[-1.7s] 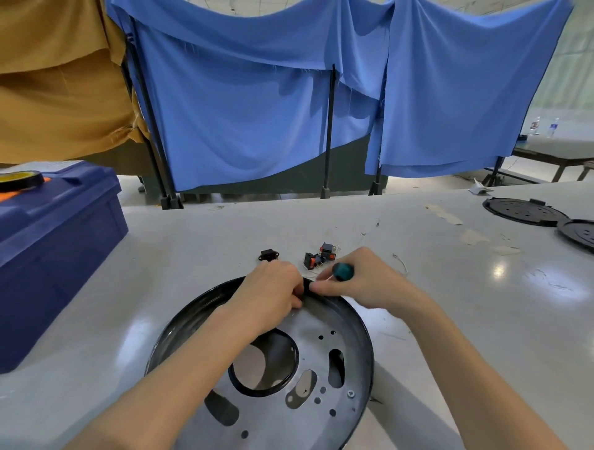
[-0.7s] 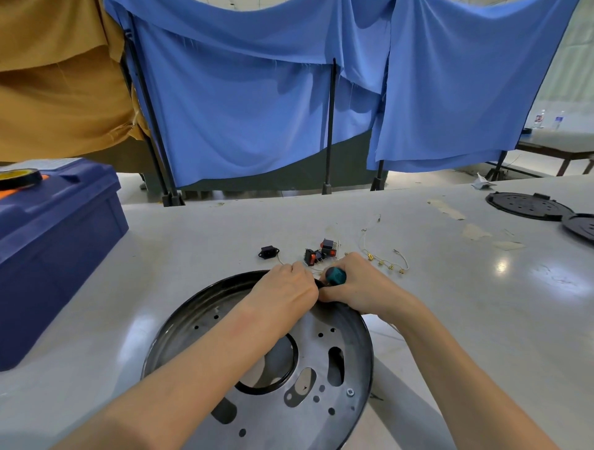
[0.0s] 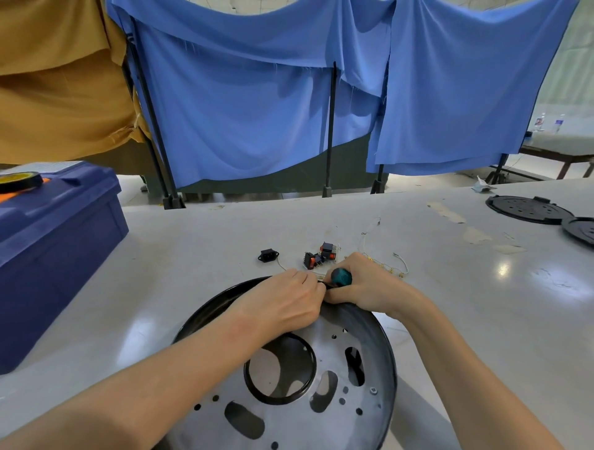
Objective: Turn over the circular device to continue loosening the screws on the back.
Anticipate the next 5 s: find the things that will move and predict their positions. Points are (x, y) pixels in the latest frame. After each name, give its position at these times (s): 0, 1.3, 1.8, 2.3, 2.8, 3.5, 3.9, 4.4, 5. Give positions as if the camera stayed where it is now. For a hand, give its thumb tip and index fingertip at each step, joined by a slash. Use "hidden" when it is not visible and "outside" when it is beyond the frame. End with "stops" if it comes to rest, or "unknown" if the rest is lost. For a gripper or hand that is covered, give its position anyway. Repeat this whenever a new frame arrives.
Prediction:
teal-handled screwdriver: (342, 277) (388, 240) (403, 269) (375, 284) (360, 265) (369, 227) (354, 253) (351, 256) (322, 235)
round perforated metal base: (280, 373) (281, 372) (281, 372) (285, 372) (302, 372) (321, 378) stops
silver screw: hidden (358, 242) (383, 285) hidden hidden (377, 285) hidden hidden hidden
silver screw: (373, 391) (373, 391) (373, 391) (373, 391) (373, 391) (373, 391) (373, 391) (314, 301) (314, 301)
left hand: (306, 290)/(301, 302) (338, 253)/(343, 230) (320, 289)/(316, 290) (289, 280)/(278, 278) (298, 279)/(289, 273) (304, 294)/(298, 296) (304, 293)/(302, 295) (303, 292)/(301, 293) (329, 245)/(334, 245)
right hand: (328, 297)/(349, 294) (356, 248)/(361, 257) (394, 285)/(404, 283) (346, 317)/(374, 308) (325, 286)/(347, 280) (375, 179)/(357, 208) (352, 223)/(353, 249) (349, 223)/(357, 248) (305, 211)/(326, 215)

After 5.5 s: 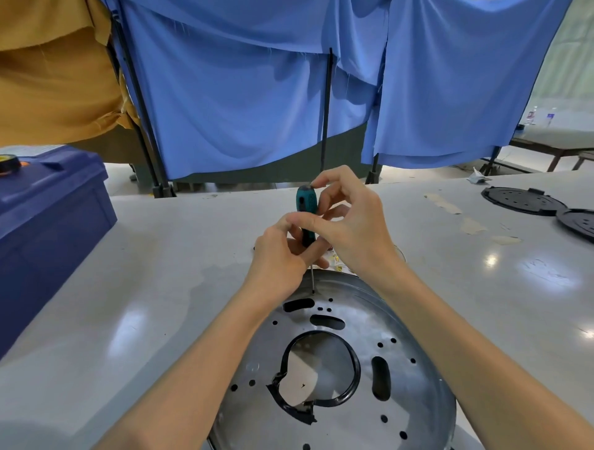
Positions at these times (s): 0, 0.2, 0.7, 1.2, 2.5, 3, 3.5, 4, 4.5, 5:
teal-handled screwdriver: (308, 227) (312, 230) (315, 228) (315, 231) (319, 227) (319, 227) (319, 233) (318, 227) (320, 233) (314, 227)
left hand: (328, 236)/(316, 232) (330, 241)/(314, 237) (324, 235)/(323, 237) (314, 227)/(332, 230) (317, 233)/(336, 232) (321, 238)/(329, 234) (333, 241)/(329, 235) (316, 232)/(335, 236) (321, 237)/(329, 238) (322, 237)/(331, 234)
right hand: (290, 211)/(313, 188) (299, 208)/(310, 185) (315, 210)/(302, 185) (310, 214)/(303, 187) (317, 210)/(306, 178) (314, 195)/(305, 181) (300, 207)/(303, 177) (323, 213)/(307, 179) (304, 210)/(305, 187) (319, 213)/(303, 183)

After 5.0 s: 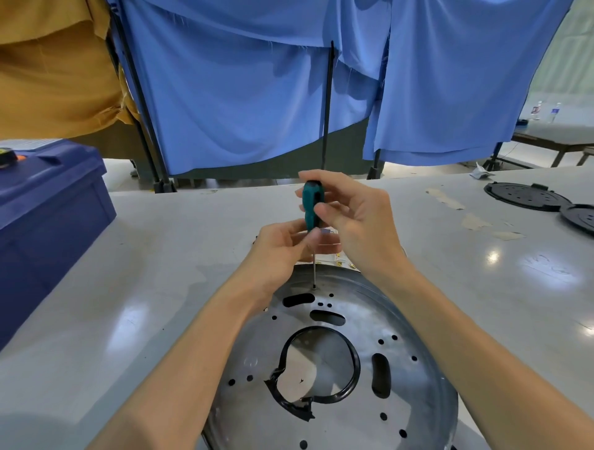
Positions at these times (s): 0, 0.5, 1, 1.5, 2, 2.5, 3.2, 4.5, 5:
right hand: (318, 207)/(302, 176) (299, 206)/(301, 178) (320, 200)/(307, 174) (300, 210)/(299, 179) (318, 204)/(307, 176) (313, 204)/(308, 171) (322, 199)/(308, 173) (315, 203)/(311, 171) (314, 199)/(309, 167)

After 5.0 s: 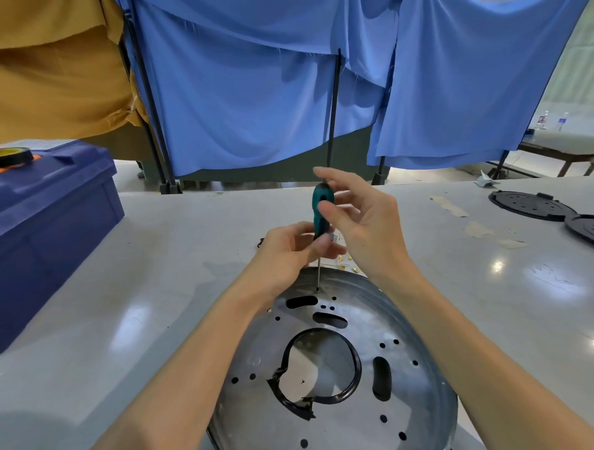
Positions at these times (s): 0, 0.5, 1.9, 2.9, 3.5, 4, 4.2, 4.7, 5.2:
teal-handled screwdriver: (321, 225) (321, 233) (358, 202) (361, 270) (361, 270) (375, 250) (399, 238) (481, 313) (496, 328)
silver screw: (317, 289) (318, 290) hidden hidden hidden (357, 246) (369, 224) (382, 253) (393, 277)
left hand: (329, 237)/(334, 233) (335, 240)/(329, 228) (321, 276)/(316, 264) (315, 268)/(320, 260) (318, 263)/(319, 255) (362, 252)/(347, 239) (354, 238)/(346, 229) (322, 279)/(306, 286) (333, 312)/(321, 285)
right hand: (319, 203)/(315, 171) (307, 210)/(311, 181) (361, 177)/(368, 145) (340, 276)/(332, 278) (342, 276)/(335, 282) (340, 254)/(343, 253) (372, 230)/(367, 243) (397, 265)/(407, 272) (396, 264)/(407, 273)

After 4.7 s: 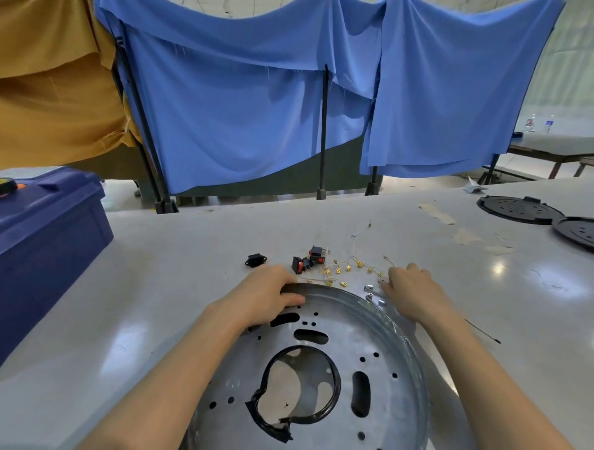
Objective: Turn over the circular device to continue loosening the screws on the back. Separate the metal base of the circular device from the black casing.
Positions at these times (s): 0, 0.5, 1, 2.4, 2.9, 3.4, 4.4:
teal-handled screwdriver: (469, 323) (484, 338) (394, 268) (362, 273) (355, 281) (343, 299) (371, 294)
round perforated metal base: (303, 385) (303, 388) (304, 388) (234, 256) (207, 262) (180, 267) (171, 278)
silver screw: (365, 267) (379, 290) (379, 290) hidden hidden hidden hidden
left hand: (306, 296)/(289, 305) (316, 330)/(305, 302) (307, 308)/(303, 292) (163, 257)/(166, 262) unknown
right hand: (384, 277)/(395, 283) (382, 276)/(394, 285) (372, 258)/(382, 273) (329, 268)/(334, 288) (323, 280)/(332, 297) (313, 320)/(325, 314) (323, 280)/(346, 309)

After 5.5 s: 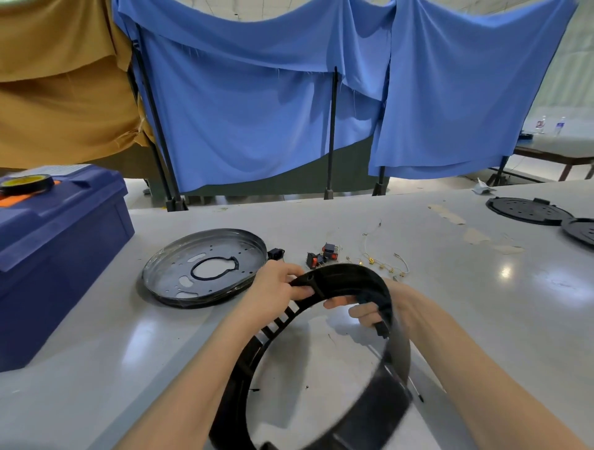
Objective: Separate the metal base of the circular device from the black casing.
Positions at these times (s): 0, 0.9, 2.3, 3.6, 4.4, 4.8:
teal-handled screwdriver: (380, 326) (375, 293) (339, 248) (318, 262) (327, 248) (329, 248)
black plastic ring casing: (314, 364) (245, 300) (335, 377) stops
left hand: (310, 289)/(311, 292) (303, 282)/(307, 279) (285, 293)/(283, 300) (305, 290)/(299, 293) (306, 294)/(297, 297) (302, 296)/(295, 299)
right hand: (342, 291)/(327, 295) (353, 247)/(348, 256) (345, 219)/(346, 218) (314, 250)/(313, 235) (326, 229)/(324, 215) (333, 229)/(332, 213)

